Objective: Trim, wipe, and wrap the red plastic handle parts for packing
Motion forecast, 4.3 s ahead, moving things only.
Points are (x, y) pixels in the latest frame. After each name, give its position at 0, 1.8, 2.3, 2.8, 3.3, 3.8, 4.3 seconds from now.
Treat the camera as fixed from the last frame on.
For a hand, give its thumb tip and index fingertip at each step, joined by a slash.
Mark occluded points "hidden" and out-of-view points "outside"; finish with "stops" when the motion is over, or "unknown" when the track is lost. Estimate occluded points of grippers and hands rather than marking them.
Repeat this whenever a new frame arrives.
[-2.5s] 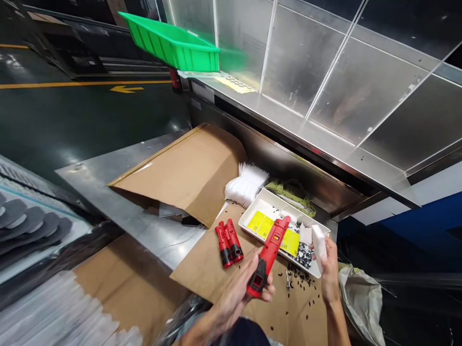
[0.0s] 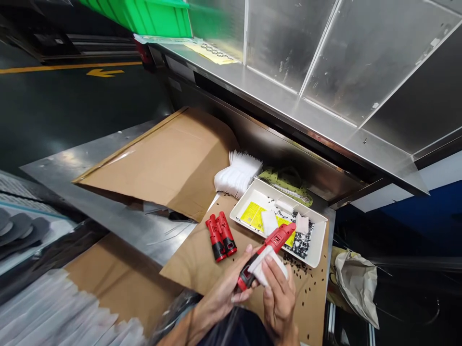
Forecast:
red plastic handle part with black grip: (266, 254) (262, 269) (262, 263) (264, 264) (266, 265) (257, 270) (253, 269)
white wiping cloth: (268, 265) (295, 244) (283, 252) (285, 245) (287, 244) (303, 223) (293, 227)
left hand: (256, 242)/(268, 253) (259, 255)/(263, 256) (261, 257)/(265, 249) unknown
right hand: (278, 274)/(273, 254) (296, 256)/(288, 237) (288, 266)/(279, 249) (290, 257)/(279, 244) (290, 256)/(281, 240) (307, 231)/(302, 221) (296, 234)/(299, 220)

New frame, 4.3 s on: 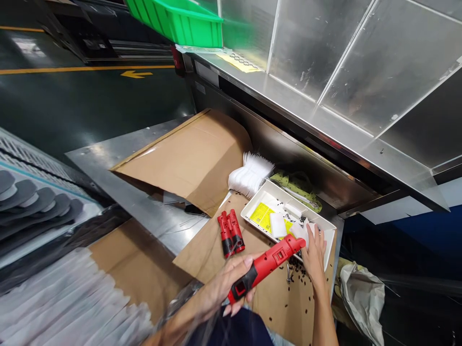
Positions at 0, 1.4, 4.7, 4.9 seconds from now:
red plastic handle part with black grip: (264, 267) (248, 253) (255, 242) (251, 241)
white wiping cloth: (301, 233) (309, 230) stops
left hand: (254, 254)/(263, 253) (250, 211)/(272, 209) (255, 210)/(274, 204) (251, 209)/(269, 204)
right hand: (304, 239)/(307, 226) (291, 243)/(293, 229) (317, 243)/(315, 231) (307, 237)/(309, 228)

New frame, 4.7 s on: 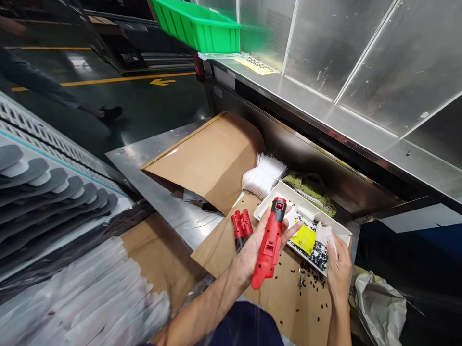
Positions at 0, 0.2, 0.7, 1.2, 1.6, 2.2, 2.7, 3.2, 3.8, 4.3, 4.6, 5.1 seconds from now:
red plastic handle part with black grip: (270, 242) (266, 241) (250, 236) (219, 246) (225, 241) stops
red plastic handle part with black grip: (247, 224) (247, 224) (247, 224) (247, 231) (252, 233) (254, 251) (277, 278) (278, 268) (281, 267) (282, 266) (281, 262) (282, 265)
white wiping cloth: (325, 236) (322, 236) (314, 245) (314, 245) (314, 245) (314, 242) (323, 237) (331, 254) (305, 248) (303, 248) (289, 254) (315, 237)
left hand: (270, 210)/(289, 205) (266, 209)/(283, 205) (242, 205)/(257, 205) (215, 229)/(215, 230) (217, 230)/(207, 226) (253, 248)/(270, 246) (274, 247)/(296, 272) (273, 246)/(292, 268) (268, 240)/(293, 253) (270, 237)/(292, 259) (267, 237)/(292, 251) (270, 236)/(296, 247)
right hand: (332, 248)/(329, 235) (321, 241)/(323, 231) (296, 247)/(291, 239) (252, 242)/(256, 246) (259, 242)/(259, 249) (312, 236)/(320, 232) (323, 241)/(327, 236) (326, 262)/(325, 246) (297, 274)/(291, 248) (294, 270)/(286, 247) (291, 269)/(285, 245) (307, 258)/(304, 236)

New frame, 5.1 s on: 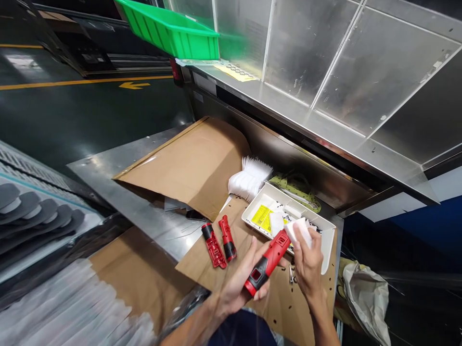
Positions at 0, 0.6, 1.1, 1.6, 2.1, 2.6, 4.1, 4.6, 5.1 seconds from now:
red plastic handle part with black grip: (268, 261) (267, 260) (267, 259) (272, 260) (266, 263) (268, 263) hidden hidden outside
white wiping cloth: (299, 233) (288, 243) (290, 238) (306, 226) (296, 239) (297, 233) outside outside outside
left hand: (256, 237)/(282, 245) (261, 239)/(276, 254) (260, 236)/(280, 243) (267, 238)/(280, 240) (265, 240)/(275, 242) (267, 239)/(277, 245) unknown
right hand: (293, 253)/(289, 233) (288, 260)/(281, 238) (284, 255)/(279, 234) (299, 245)/(298, 225) (296, 248)/(291, 229) (295, 248)/(289, 230) outside outside outside

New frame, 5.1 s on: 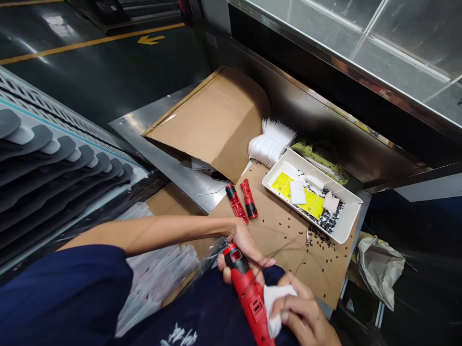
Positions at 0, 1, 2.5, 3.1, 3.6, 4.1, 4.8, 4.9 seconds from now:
red plastic handle part with black grip: (249, 294) (251, 293) (218, 205) (245, 207) (244, 200) stops
red plastic handle part with black grip: (248, 199) (248, 199) (248, 199) (300, 230) (265, 201) (283, 221) (283, 226) (283, 226)
white wiping cloth: (278, 305) (281, 304) (322, 206) (322, 206) (325, 202) (320, 213) (287, 225) (311, 205)
left hand: (281, 264)/(293, 260) (270, 282)/(279, 293) (218, 206)/(223, 194) (247, 197)/(254, 197) (272, 203)/(276, 200) (283, 207)/(293, 223) unknown
right hand: (278, 308)/(267, 317) (280, 314)/(267, 318) (250, 210)/(257, 216) (301, 251)/(297, 258) (308, 210)/(307, 203) (319, 221)/(319, 201) (301, 229)/(293, 209) (303, 227)/(295, 207)

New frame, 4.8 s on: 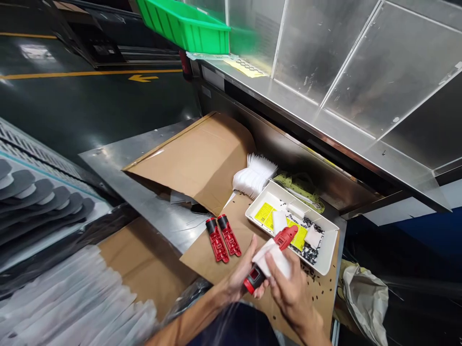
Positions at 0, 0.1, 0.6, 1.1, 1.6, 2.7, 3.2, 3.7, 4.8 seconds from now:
red plastic handle part with black grip: (269, 260) (269, 261) (271, 258) (272, 256) (271, 256) (269, 260) (265, 256) (271, 263) outside
white wiping cloth: (272, 259) (294, 236) (285, 245) (279, 252) (271, 255) (299, 235) (297, 241) (307, 230) outside
right hand: (285, 261)/(277, 242) (287, 259)/(279, 239) (285, 260)/(278, 240) (289, 257)/(284, 237) (286, 259)/(277, 240) (300, 245)/(294, 228) (301, 247)/(293, 231) (310, 243)/(303, 226) outside

